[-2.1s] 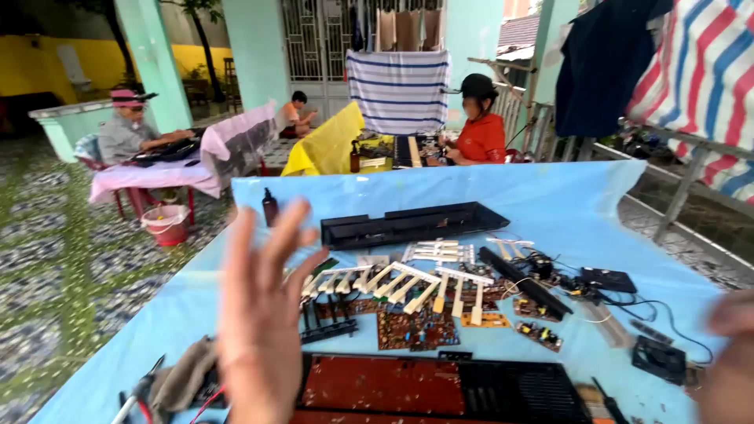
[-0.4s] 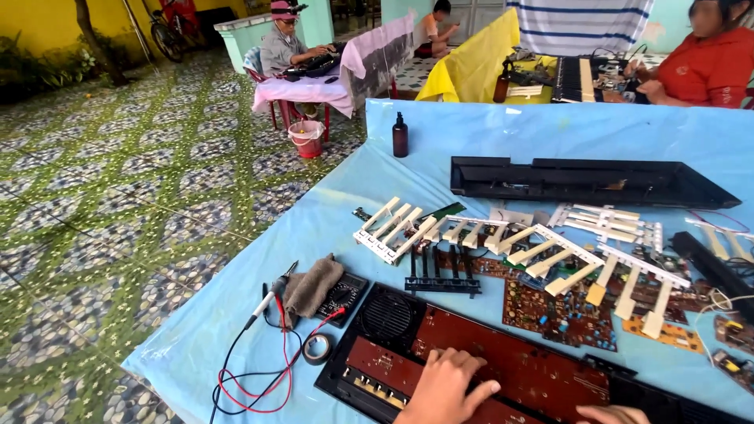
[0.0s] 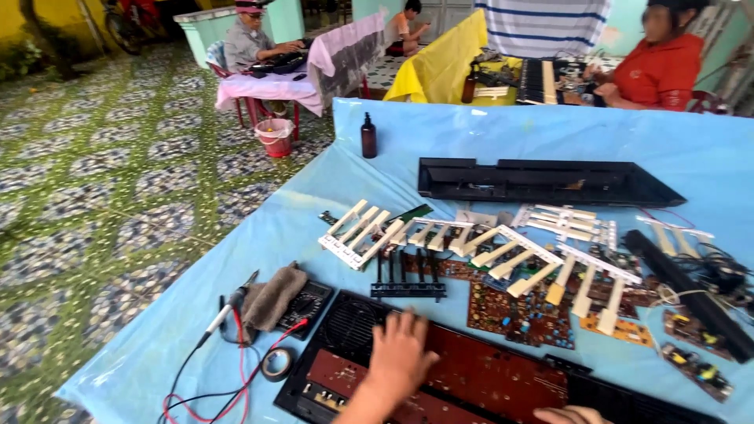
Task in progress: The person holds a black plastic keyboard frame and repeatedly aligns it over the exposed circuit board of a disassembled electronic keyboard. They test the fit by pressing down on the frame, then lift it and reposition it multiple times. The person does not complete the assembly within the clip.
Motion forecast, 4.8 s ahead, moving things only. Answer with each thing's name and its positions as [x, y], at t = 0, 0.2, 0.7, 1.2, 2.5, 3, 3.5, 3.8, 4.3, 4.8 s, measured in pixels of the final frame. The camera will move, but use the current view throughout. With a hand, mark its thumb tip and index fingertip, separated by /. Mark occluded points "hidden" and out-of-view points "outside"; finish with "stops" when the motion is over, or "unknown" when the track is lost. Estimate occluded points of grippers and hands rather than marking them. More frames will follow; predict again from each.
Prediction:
black plastic keyboard key frame: [408, 279] [408, 279] [412, 278] [482, 381] [324, 196] [189, 174] [429, 247] [561, 336] [591, 348] [576, 350]
left hand: [438, 355]/[423, 316] [411, 302]/[391, 264] [414, 299]/[414, 274] [500, 374]/[508, 353] [334, 265]/[343, 232] [51, 264]/[89, 175] [424, 313]/[430, 300] [539, 354]/[489, 308] [416, 285]/[501, 279] [512, 332]/[490, 283]
right hand: outside/[533, 415] outside/[534, 413] outside/[546, 418] [601, 393]/[617, 300] unknown

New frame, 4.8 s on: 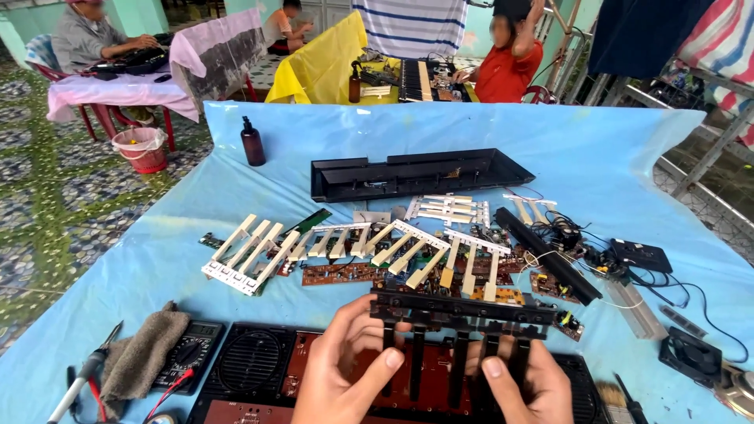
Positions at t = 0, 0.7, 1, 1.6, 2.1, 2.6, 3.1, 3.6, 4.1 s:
black plastic keyboard key frame: [459, 334] [440, 337] [446, 335] [449, 328] [450, 325] [447, 324] [433, 321] [425, 323] [429, 326]
left hand: [392, 344]/[372, 294] [371, 333]/[374, 303] [380, 348]/[364, 292] [390, 349]/[366, 286] [398, 360]/[363, 280] [404, 349]/[364, 273] [425, 359]/[348, 263] [424, 357]/[331, 264] [424, 362]/[338, 265]
right hand: [487, 354]/[487, 339] [501, 348]/[519, 302] [507, 351]/[529, 302] [481, 362]/[540, 285] [478, 362]/[540, 285] [473, 362]/[534, 285] [462, 366]/[523, 290] [453, 370]/[517, 294] [450, 364]/[470, 333]

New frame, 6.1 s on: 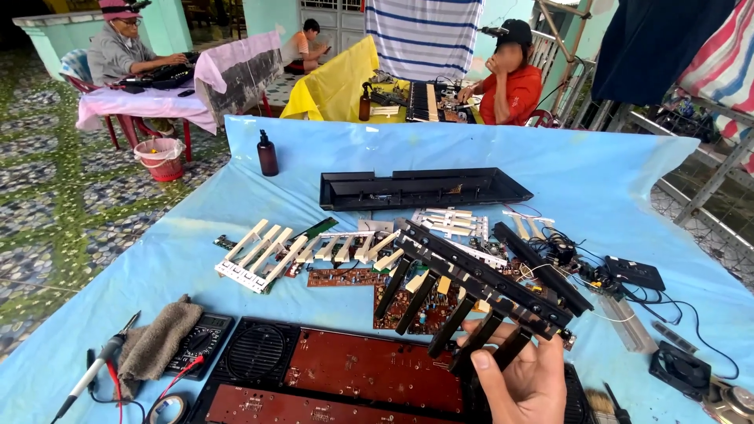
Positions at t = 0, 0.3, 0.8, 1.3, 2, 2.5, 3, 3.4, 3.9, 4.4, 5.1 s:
black plastic keyboard key frame: [474, 297] [469, 300] [438, 307] [427, 302] [423, 314] [427, 321] [433, 316] [438, 318] stops
right hand: [482, 351]/[512, 316] [480, 352]/[514, 313] [487, 339]/[502, 300] [449, 341]/[465, 308] [490, 348]/[514, 309] [489, 352]/[518, 309] [486, 331]/[490, 302] [485, 335]/[489, 307] stops

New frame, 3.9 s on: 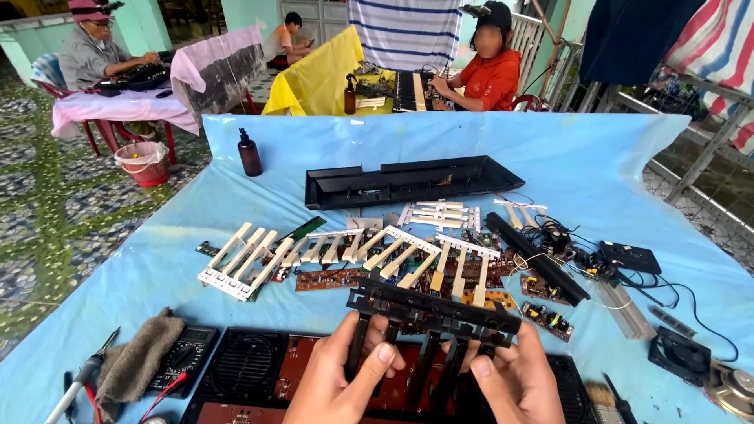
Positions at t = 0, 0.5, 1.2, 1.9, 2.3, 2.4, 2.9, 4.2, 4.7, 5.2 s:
black plastic keyboard key frame: [428, 331] [425, 332] [429, 335] [428, 332] [431, 332] [431, 332] [430, 333] [422, 339] [439, 355] [453, 366]
left hand: [390, 337]/[394, 329] [386, 337]/[389, 326] [389, 339]/[392, 328] [392, 339]/[393, 328] [394, 338]/[396, 329] [394, 339]/[395, 329] [392, 339]/[394, 327] [395, 363]/[338, 323] [408, 367]/[402, 375] [426, 390]/[422, 370]
right hand: [477, 350]/[482, 315] [476, 353]/[483, 315] [477, 350]/[484, 320] [478, 352]/[499, 315] [479, 348]/[486, 314] [480, 349]/[487, 313] [475, 349]/[485, 314] [479, 350]/[488, 307] [471, 393]/[439, 360] [498, 398]/[471, 383]

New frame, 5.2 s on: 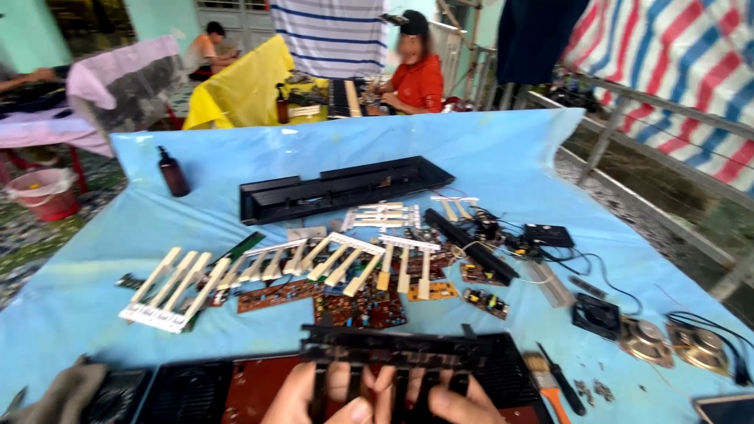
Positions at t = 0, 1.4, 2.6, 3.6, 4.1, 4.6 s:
black plastic keyboard key frame: [391, 365] [396, 353] [399, 356] [395, 341] [383, 351] [393, 342]
left hand: [364, 395]/[361, 376] [370, 366]/[345, 376] [369, 368]/[349, 374] [358, 357]/[324, 321] [347, 347]/[313, 314] [348, 350]/[311, 313]
right hand: [435, 388]/[411, 379] [424, 368]/[423, 353] [428, 380]/[420, 363] [429, 346]/[395, 332] unknown

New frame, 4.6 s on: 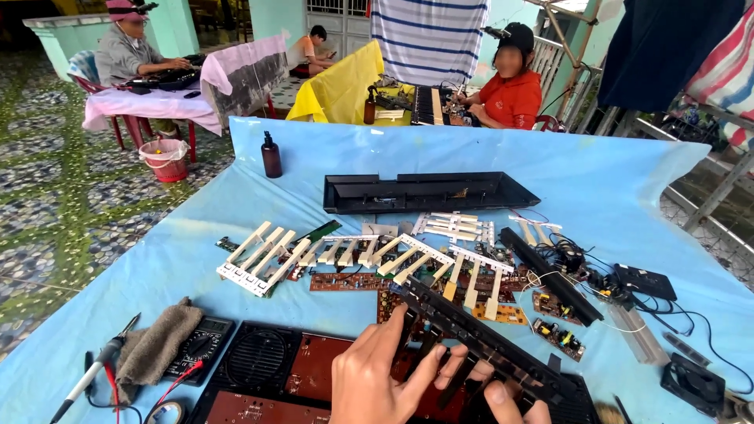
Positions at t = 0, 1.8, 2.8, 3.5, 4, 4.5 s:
black plastic keyboard key frame: [471, 351] outside [476, 365] [467, 381] [404, 321] [403, 326]
left hand: [436, 345]/[403, 303] outside/[481, 417] [429, 391]/[426, 358] [424, 398]/[418, 371] [370, 357]/[363, 339] [368, 359]/[359, 337]
right hand: [479, 405]/[480, 379] outside/[485, 412] [447, 389]/[456, 358] [429, 403]/[440, 382] unknown

